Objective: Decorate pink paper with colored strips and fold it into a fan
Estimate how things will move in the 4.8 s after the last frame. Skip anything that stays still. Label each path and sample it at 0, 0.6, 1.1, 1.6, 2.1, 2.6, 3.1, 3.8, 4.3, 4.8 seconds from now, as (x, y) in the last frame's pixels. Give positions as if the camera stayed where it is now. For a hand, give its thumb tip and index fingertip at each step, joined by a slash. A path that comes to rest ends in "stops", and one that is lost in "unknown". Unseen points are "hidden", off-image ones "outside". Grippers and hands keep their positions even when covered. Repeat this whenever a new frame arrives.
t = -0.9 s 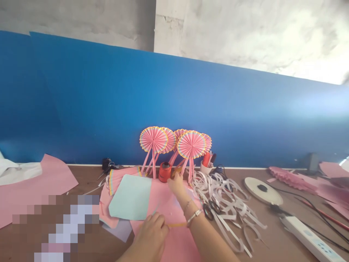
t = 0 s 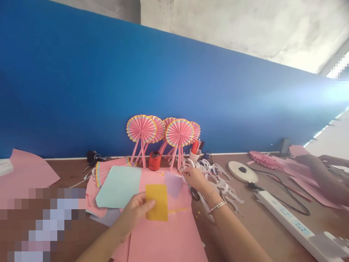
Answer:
small yellow paper: (156, 202) (157, 235) (156, 232) (138, 188) stops
pink sheet with yellow edge strip: (164, 237) (164, 237) (164, 237) (164, 237) (149, 234) (144, 238) (152, 242) (157, 236) (155, 237) (155, 238)
left hand: (158, 201)/(162, 202) (151, 241)/(158, 242) (157, 228)/(152, 236) (131, 189)/(131, 177) (172, 248)/(176, 240) (168, 251)/(168, 245) (169, 244)/(171, 245) stops
right hand: (187, 176)/(183, 180) (187, 175)/(182, 176) (183, 171)/(183, 175) (182, 171)/(180, 172) (184, 171)/(183, 177) (182, 168)/(180, 171) (178, 199)/(179, 201) (180, 208)/(175, 206) (182, 205)/(176, 206) (182, 205)/(177, 207)

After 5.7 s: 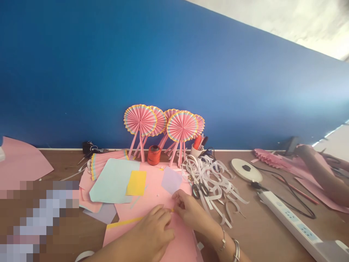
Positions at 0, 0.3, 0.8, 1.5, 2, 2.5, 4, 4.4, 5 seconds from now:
pink sheet with yellow edge strip: (150, 242) (150, 242) (150, 242) (150, 243) (150, 242) (149, 243) (156, 242) (160, 236) (158, 231)
left hand: (167, 240)/(166, 244) (166, 241)/(166, 244) (166, 241)/(166, 245) (164, 241)/(167, 246) (163, 242)/(166, 245) (165, 243)/(167, 246) (161, 209)/(162, 214) (157, 200)/(157, 208) (160, 195)/(161, 202)
right hand: (179, 209)/(173, 202) (179, 210)/(173, 202) (179, 211)/(172, 202) (180, 210)/(172, 201) (180, 211)/(172, 201) (181, 212)/(173, 201) (170, 205)/(171, 208) (195, 182)/(191, 184) (202, 188)/(198, 183)

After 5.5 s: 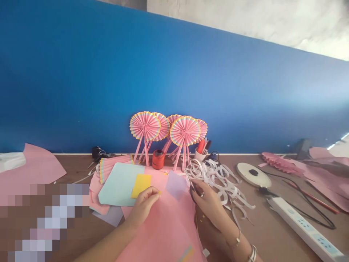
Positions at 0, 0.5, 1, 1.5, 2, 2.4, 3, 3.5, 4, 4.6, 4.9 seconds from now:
pink sheet with yellow edge strip: (161, 233) (158, 235) (157, 235) (157, 236) (157, 235) (157, 233) (160, 235) (159, 235) (152, 235) stops
black-handled scissors: (195, 189) (173, 205) (174, 206) (174, 206) (174, 206) (186, 193) (188, 189) (193, 196) (193, 196) (193, 196) (190, 194)
left hand: (159, 194)/(158, 201) (158, 194)/(156, 200) (159, 194)/(157, 200) (159, 194)/(157, 200) (159, 193)/(157, 200) (159, 191)/(156, 198) (168, 202)/(174, 205) (153, 218)/(161, 222) (141, 149)/(144, 145) (119, 171)/(119, 165) (114, 185)/(114, 171)
right hand: (194, 192)/(190, 181) (182, 217)/(169, 204) (176, 216)/(167, 206) (174, 217)/(167, 206) (173, 215)/(169, 209) (186, 198)/(183, 190) (185, 202)/(183, 201) (188, 210)/(188, 211) outside/(110, 211) (170, 185)/(161, 166) (197, 194)/(193, 191)

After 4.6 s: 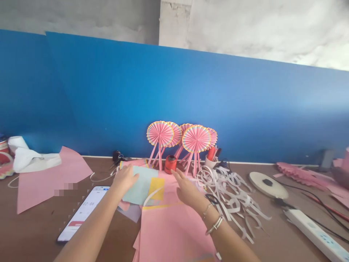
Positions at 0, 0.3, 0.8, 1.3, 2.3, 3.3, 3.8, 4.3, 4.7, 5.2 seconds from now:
black-handled scissors: (209, 198) (203, 197) (200, 192) (168, 177) (185, 172) (178, 178) stops
light blue paper: (140, 185) (141, 187) (133, 167) (155, 174) (159, 172) (150, 155) stops
left hand: (138, 173)/(137, 168) (132, 185)/(131, 173) (121, 164)/(126, 154) (154, 169)/(152, 169) (149, 169)/(149, 165) (142, 162)/(143, 163) (145, 162)/(145, 163) stops
right hand: (183, 189)/(174, 171) (208, 199)/(204, 196) (206, 198)/(200, 186) (176, 187)/(169, 176) (181, 174)/(180, 166) (172, 182)/(171, 182) stops

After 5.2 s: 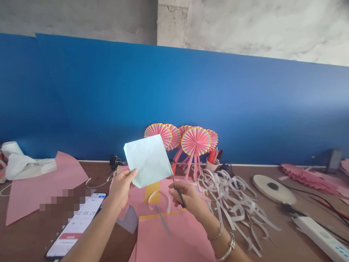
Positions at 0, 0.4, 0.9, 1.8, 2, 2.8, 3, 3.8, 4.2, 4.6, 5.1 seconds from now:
black-handled scissors: (175, 187) (176, 187) (176, 186) (177, 186) (179, 187) (180, 186) (180, 186) (181, 183) stops
light blue paper: (148, 161) (148, 161) (148, 161) (151, 163) (154, 165) (154, 165) (154, 165) (159, 170) stops
left hand: (141, 168)/(142, 170) (141, 168)/(142, 171) (141, 169)/(142, 170) (143, 171)/(145, 172) (146, 172)/(147, 173) (147, 172)/(149, 173) (147, 172)/(149, 173) (151, 176)/(153, 177) (152, 176)/(155, 178) (152, 177)/(155, 178) (153, 178)/(154, 181)
right hand: (168, 190)/(169, 190) (169, 190)/(170, 191) (169, 190)/(171, 191) (170, 189)/(171, 188) (171, 188)/(172, 186) (172, 188)/(174, 187) (171, 189)/(173, 187) (178, 191)/(179, 174) (181, 192)/(180, 173) (183, 193)/(179, 174) (182, 191)/(179, 176)

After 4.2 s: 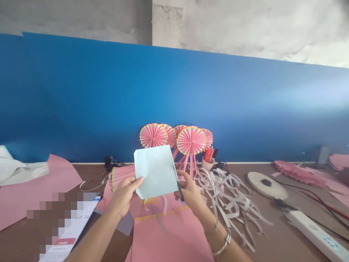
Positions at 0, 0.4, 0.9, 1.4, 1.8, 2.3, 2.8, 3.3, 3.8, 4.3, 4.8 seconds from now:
black-handled scissors: (178, 183) (178, 183) (179, 184) (181, 180) (182, 180) (182, 180) (183, 179) (184, 179) (181, 195) (182, 198) (183, 198)
light blue paper: (156, 172) (156, 172) (157, 173) (161, 177) (162, 178) (162, 178) (162, 178) (164, 182) (141, 183) (132, 185) (132, 185)
left hand: (147, 177)/(150, 178) (147, 177)/(150, 179) (148, 178)/(149, 182) (151, 182)/(153, 186) (152, 183)/(154, 187) (152, 182)/(154, 186) (152, 182)/(154, 186) (155, 185)/(156, 190) (133, 179)/(133, 178) (145, 203)/(155, 201) (150, 209)/(154, 213)
right hand: (177, 192)/(176, 173) (178, 193)/(175, 174) (177, 190)/(174, 175) (176, 187)/(176, 173) (177, 186)/(177, 173) (177, 186)/(177, 174) (178, 185)/(178, 173) (179, 183)/(179, 173) (180, 203)/(179, 189) (186, 207)/(180, 185) (189, 211)/(181, 185)

